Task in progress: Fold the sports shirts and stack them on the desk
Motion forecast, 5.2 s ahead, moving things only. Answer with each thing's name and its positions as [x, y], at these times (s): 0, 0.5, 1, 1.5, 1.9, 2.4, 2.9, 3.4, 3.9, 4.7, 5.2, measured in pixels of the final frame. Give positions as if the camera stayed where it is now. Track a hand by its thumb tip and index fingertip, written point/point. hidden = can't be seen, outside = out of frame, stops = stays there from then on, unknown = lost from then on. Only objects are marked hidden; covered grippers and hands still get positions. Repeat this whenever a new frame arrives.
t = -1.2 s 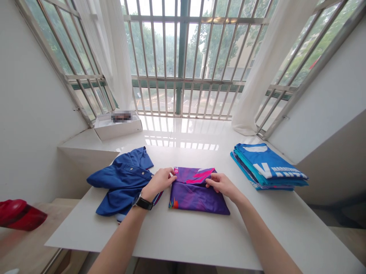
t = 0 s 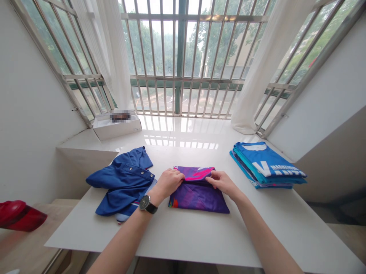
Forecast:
purple and pink sports shirt: [198, 190] [198, 190] [198, 190] [198, 190] [198, 190] [198, 190] [198, 189] [198, 188] [192, 190] [207, 204] [213, 212]
left hand: [182, 179]/[184, 181] [180, 179]/[184, 180] [179, 181]/[183, 183] [187, 183]/[185, 183] [188, 184]/[186, 185] [190, 187]/[188, 186] [189, 188]/[187, 186] [190, 188]/[190, 187] [191, 188]/[191, 186] [204, 212]/[211, 196] [213, 228]/[216, 204]
right hand: [205, 178]/[213, 183] [205, 180]/[208, 185] [205, 179]/[214, 187] [209, 181]/[215, 181] [202, 185]/[202, 185] [213, 174]/[217, 187] [207, 184]/[210, 184] [210, 186]/[210, 187] [203, 181]/[202, 181] [199, 180]/[198, 185] [206, 165]/[202, 163]

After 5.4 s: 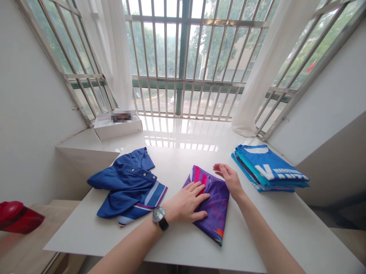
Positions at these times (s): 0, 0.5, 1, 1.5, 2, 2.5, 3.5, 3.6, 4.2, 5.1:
purple and pink sports shirt: [208, 201] [198, 190] [193, 186] [195, 184] [202, 190] [207, 195] stops
left hand: [208, 217]/[211, 196] [200, 198]/[199, 191] [187, 185]/[189, 183] [172, 170]/[170, 172] [180, 181]/[182, 177] [185, 179]/[184, 178] [185, 180]/[184, 178] [185, 179]/[184, 178] [211, 185]/[208, 186] [208, 185]/[206, 185]
right hand: [219, 165]/[214, 167] [207, 183]/[205, 185] [208, 182]/[212, 188] [210, 175]/[210, 181] [211, 181]/[221, 193] [214, 185]/[219, 190] [216, 180]/[217, 187] [217, 180]/[220, 188] [216, 180]/[222, 189] [215, 181]/[215, 186]

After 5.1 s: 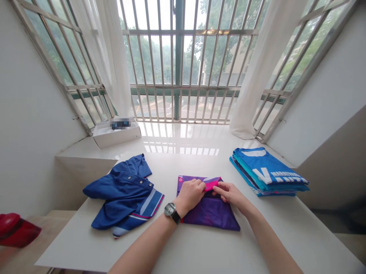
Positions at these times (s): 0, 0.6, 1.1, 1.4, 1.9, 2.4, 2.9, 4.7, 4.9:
purple and pink sports shirt: [206, 202] [205, 202] [207, 203] [207, 203] [207, 203] [206, 203] [208, 229] [212, 257] outside
left hand: [204, 191]/[203, 191] [206, 193]/[203, 189] [201, 191]/[203, 191] [208, 197]/[204, 195] [207, 197]/[203, 196] [207, 197]/[204, 197] outside/[229, 233] [217, 266]/outside outside
right hand: [211, 187]/[212, 191] [212, 185]/[217, 195] [211, 187]/[216, 194] [213, 188]/[218, 192] [215, 185]/[215, 186] [210, 190]/[210, 194] [223, 222]/[219, 224] outside/[238, 237] outside/[227, 260]

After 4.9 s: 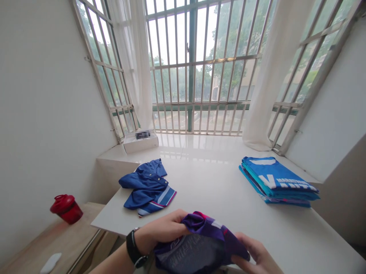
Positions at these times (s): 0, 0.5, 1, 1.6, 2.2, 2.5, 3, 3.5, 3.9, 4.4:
purple and pink sports shirt: [201, 242] [196, 221] [223, 189] [282, 166] [281, 167] [278, 166] [276, 167] [271, 170] [236, 185] [229, 189]
stack of folded blue shirts: [277, 181] [277, 181] [277, 181] [277, 181] [277, 181] [277, 181] [277, 181] [273, 185] [241, 203] [230, 206]
left hand: [201, 232]/[205, 239] [188, 196]/[191, 201] [218, 170]/[218, 176] [277, 152]/[271, 156] [274, 151]/[270, 151] [292, 188]/[290, 178] [287, 184]/[287, 178] [271, 174]/[249, 165] [232, 187]/[216, 175] [209, 171]/[205, 168]
right hand: [233, 256]/[228, 245] [227, 234]/[219, 229] [261, 204]/[247, 197] [306, 171]/[308, 174] [305, 177]/[312, 188] [307, 176]/[315, 189] [306, 179]/[307, 182] [295, 180]/[289, 183] [256, 197]/[255, 198] [248, 174]/[245, 175]

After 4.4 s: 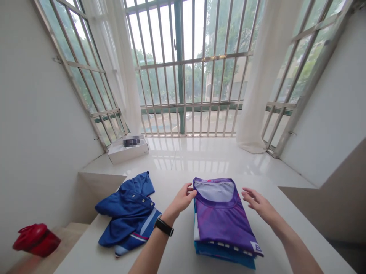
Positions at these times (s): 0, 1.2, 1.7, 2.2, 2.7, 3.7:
purple and pink sports shirt: [222, 213] [221, 206] [221, 206] [223, 211] stops
left hand: [198, 192]/[195, 185] [200, 182]/[200, 184] [201, 178]/[199, 175] [212, 247]/[215, 230] [211, 238]/[208, 213] [203, 233]/[198, 207]
right hand: [243, 194]/[240, 191] [231, 181]/[233, 186] [231, 178]/[233, 179] [221, 209]/[222, 210] stops

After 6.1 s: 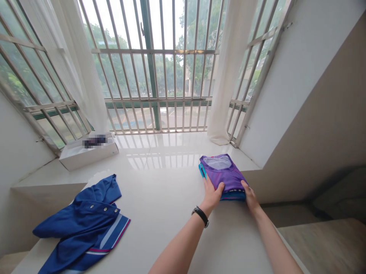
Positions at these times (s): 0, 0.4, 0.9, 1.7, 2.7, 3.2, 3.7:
navy polo shirt: [85, 225] [85, 225] [85, 225] [93, 237] outside outside outside
left hand: [223, 185]/[208, 174] [227, 182]/[212, 174] [220, 244]/[214, 210] [132, 256]/[135, 249] [109, 267]/[124, 249] outside/[108, 246] outside/[21, 248]
right hand: [241, 180]/[238, 179] [249, 180]/[245, 182] [270, 189]/[249, 180] [272, 200]/[270, 198] outside/[141, 254] outside/[130, 269] [148, 238]/[149, 206]

